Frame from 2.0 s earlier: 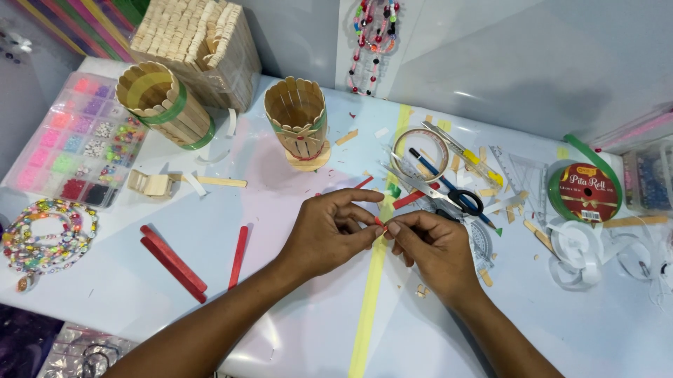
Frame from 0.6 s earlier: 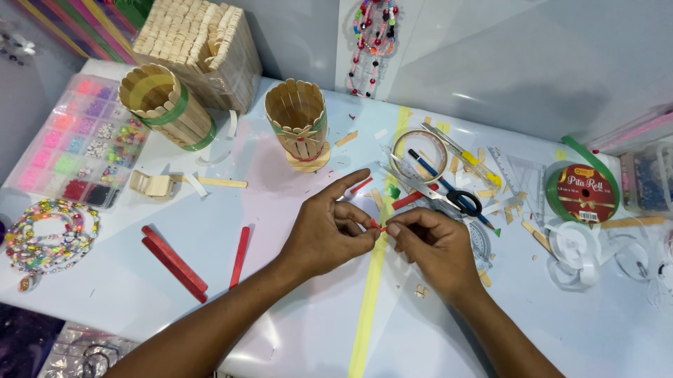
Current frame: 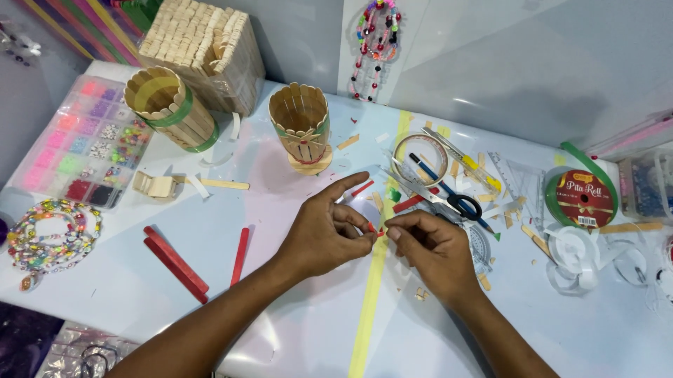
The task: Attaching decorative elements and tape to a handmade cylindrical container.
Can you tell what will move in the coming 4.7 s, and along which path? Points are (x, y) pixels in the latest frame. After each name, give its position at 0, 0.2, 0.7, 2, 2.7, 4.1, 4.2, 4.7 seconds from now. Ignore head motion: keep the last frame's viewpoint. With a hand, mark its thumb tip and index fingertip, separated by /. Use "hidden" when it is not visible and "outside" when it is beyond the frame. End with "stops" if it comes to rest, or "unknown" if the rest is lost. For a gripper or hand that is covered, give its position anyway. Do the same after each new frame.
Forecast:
small red ribbon piece: (375, 230) (375, 232) (375, 229) (374, 233) (374, 237) (369, 226) (368, 223) (363, 224)
left hand: (369, 242)/(366, 179) (369, 246)/(367, 180) (369, 241)/(366, 178) (369, 247)/(373, 193) (366, 247)/(377, 200) (362, 238)/(366, 205) (362, 237)/(364, 204) (364, 236)/(355, 208)
right hand: (392, 233)/(387, 227) (385, 237)/(382, 234) (397, 230)/(388, 229) (383, 238)/(375, 231) (371, 136)/(355, 125) (378, 178)/(363, 167) (382, 204)/(367, 195) (372, 232)/(367, 226)

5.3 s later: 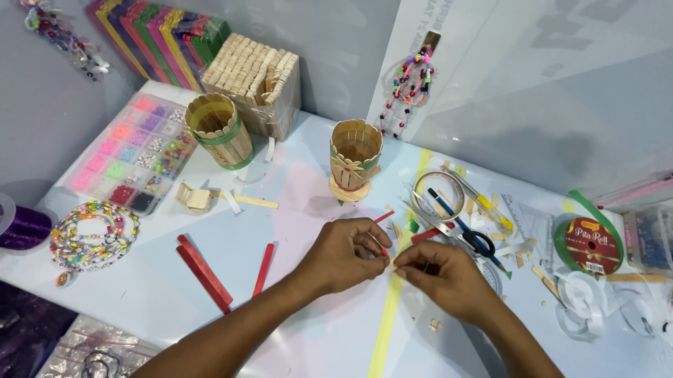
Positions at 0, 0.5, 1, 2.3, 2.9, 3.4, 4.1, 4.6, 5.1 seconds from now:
popsicle-stick cup with bow decoration: (354, 155) (354, 155) (354, 155) (308, 114) (347, 184) (383, 219) (381, 220) (378, 214) (381, 214)
round wooden base with bottle neck: (349, 192) (349, 192) (349, 192) (333, 157) (369, 223) (371, 249) (367, 251) (365, 248) (364, 245)
small red ribbon piece: (385, 253) (397, 265) (401, 260) hidden hidden (390, 253) (372, 252) stops
left hand: (384, 263)/(388, 251) (393, 261)/(395, 259) (391, 250)/(397, 235) (332, 155)/(307, 121) (369, 227)/(351, 187) (375, 264)/(372, 212) (366, 260)/(372, 180) (359, 254)/(361, 174) (361, 254)/(363, 174)
right hand: (397, 272)/(394, 268) (398, 274)/(394, 264) (407, 266)/(398, 257) (307, 240)/(304, 235) (376, 201)/(372, 190) (396, 263)/(393, 251) (381, 255)/(377, 248) (384, 258)/(376, 253) (378, 260)/(370, 253)

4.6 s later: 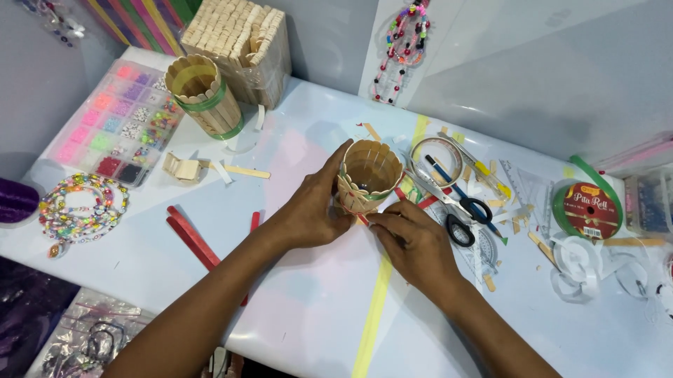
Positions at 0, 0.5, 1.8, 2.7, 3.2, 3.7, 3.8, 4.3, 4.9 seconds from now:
popsicle-stick cup with bow decoration: (368, 176) (371, 177) (370, 179) (374, 183) (370, 181) (371, 179) (371, 181) (373, 183) (376, 191)
small red ribbon piece: (364, 219) (361, 219) (362, 221) (369, 224) (371, 221) (362, 234) (360, 235) (379, 229) (380, 222)
left hand: (351, 221)/(353, 140) (354, 221)/(355, 139) (355, 221)/(359, 137) (350, 229)/(358, 148) (353, 228)/(356, 144) (352, 227)/(356, 146) (352, 227)/(356, 145) (345, 226)/(354, 149) (343, 229)/(360, 154)
right hand: (378, 226)/(370, 220) (371, 227)/(363, 220) (369, 224)/(371, 223) (379, 227)/(380, 228) (381, 226)/(382, 228) (369, 238)/(371, 241) (369, 238)/(370, 241) (387, 232)/(392, 236) (394, 230)/(397, 230)

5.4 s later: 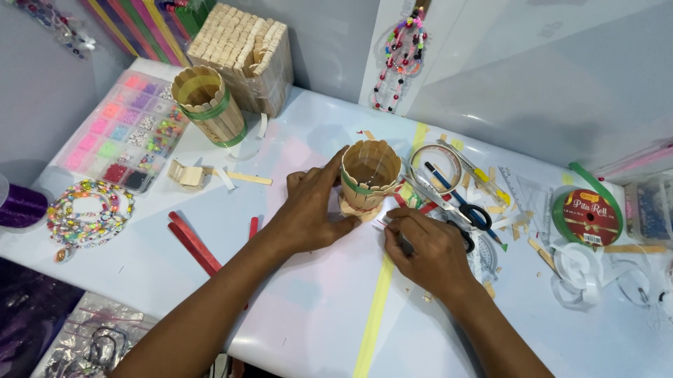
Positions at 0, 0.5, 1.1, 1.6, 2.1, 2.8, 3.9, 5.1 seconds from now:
black-handled scissors: (451, 212) (451, 212) (451, 212) (451, 212) (451, 212) (451, 212) (448, 208) (449, 317)
small red ribbon piece: (380, 223) (373, 226) (379, 225) (383, 222) (379, 224) (376, 232) (383, 228) (408, 256)
left hand: (352, 224)/(347, 148) (323, 209)/(331, 199) (350, 228)/(353, 224) (353, 225)/(348, 165) (340, 211)/(341, 191) (371, 238)/(375, 232) (379, 239)/(384, 227) (402, 262)/(404, 260)
right hand: (388, 228)/(392, 230) (382, 234)/(383, 239) (384, 233)/(386, 238) (388, 232)/(388, 225) (384, 235)/(387, 228) (380, 241)/(384, 233) (463, 225)/(460, 202) (446, 349)/(435, 304)

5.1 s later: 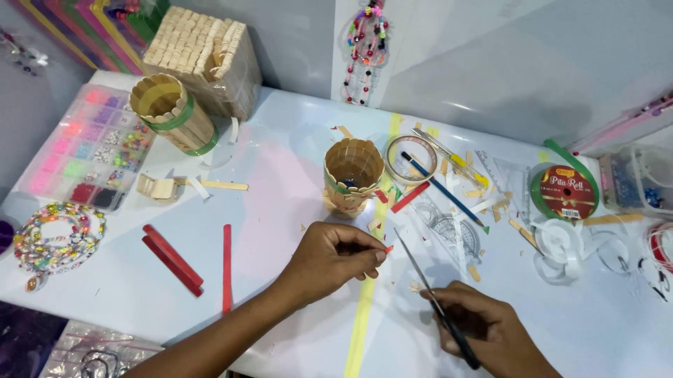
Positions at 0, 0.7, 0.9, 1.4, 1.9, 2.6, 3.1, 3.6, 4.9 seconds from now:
black-handled scissors: (436, 305) (433, 294) (437, 294) (439, 293) (440, 293) (442, 298) (440, 298) (441, 299) (452, 245)
small red ribbon piece: (389, 249) (411, 260) (414, 257) (416, 256) (416, 257) (414, 262) (411, 267) (411, 269) (407, 273)
left hand: (383, 255)/(386, 253) (406, 264)/(409, 263) (412, 260)/(413, 260) (413, 261)/(415, 263) (411, 259)/(416, 263) (412, 266)/(410, 273) (411, 269)/(404, 277) (408, 272)/(405, 279) (404, 275)/(405, 276)
right hand: (436, 337)/(422, 293) (429, 324)/(415, 282) (434, 322)/(418, 282) (433, 320)/(420, 281) (433, 322)/(419, 283) (435, 325)/(418, 284) (434, 330)/(418, 286) (436, 332)/(417, 291) (469, 262)/(466, 245)

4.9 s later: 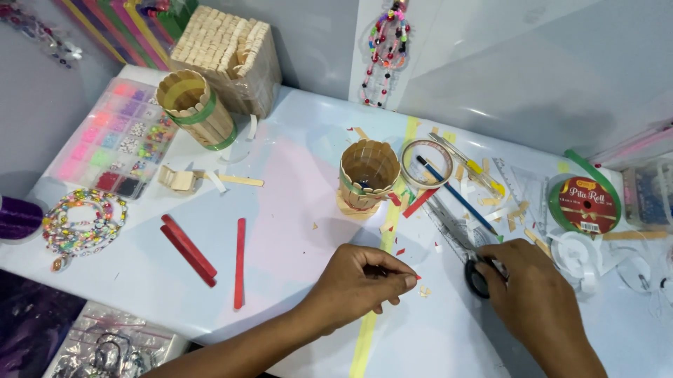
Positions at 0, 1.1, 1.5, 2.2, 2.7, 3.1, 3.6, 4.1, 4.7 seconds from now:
popsicle-stick cup with bow decoration: (367, 174) (351, 159) (386, 180) (382, 189) (384, 189) (382, 189) (385, 188) (385, 186) (315, 125)
round wooden base with bottle neck: (357, 209) (369, 207) (424, 233) (423, 235) (425, 236) (419, 241) (423, 240) (425, 234) (434, 224)
black-handled scissors: (466, 252) (516, 273) stops
small red ribbon piece: (417, 277) (379, 278) stops
left hand: (415, 279)/(415, 280) (377, 192)/(362, 159) (407, 208)/(407, 196) (418, 211)/(413, 179) (418, 209)/(414, 181) (415, 216)/(414, 178) (418, 215)/(418, 179) (420, 205)/(413, 181) (358, 148)/(318, 117)
right hand: (481, 270)/(479, 253) (389, 254)/(389, 242) (429, 255)/(408, 206) (407, 261)/(423, 196) (399, 262)/(434, 203) (436, 248)/(404, 220) (442, 241)/(403, 218) (398, 263)/(436, 201) (429, 252)/(446, 195)

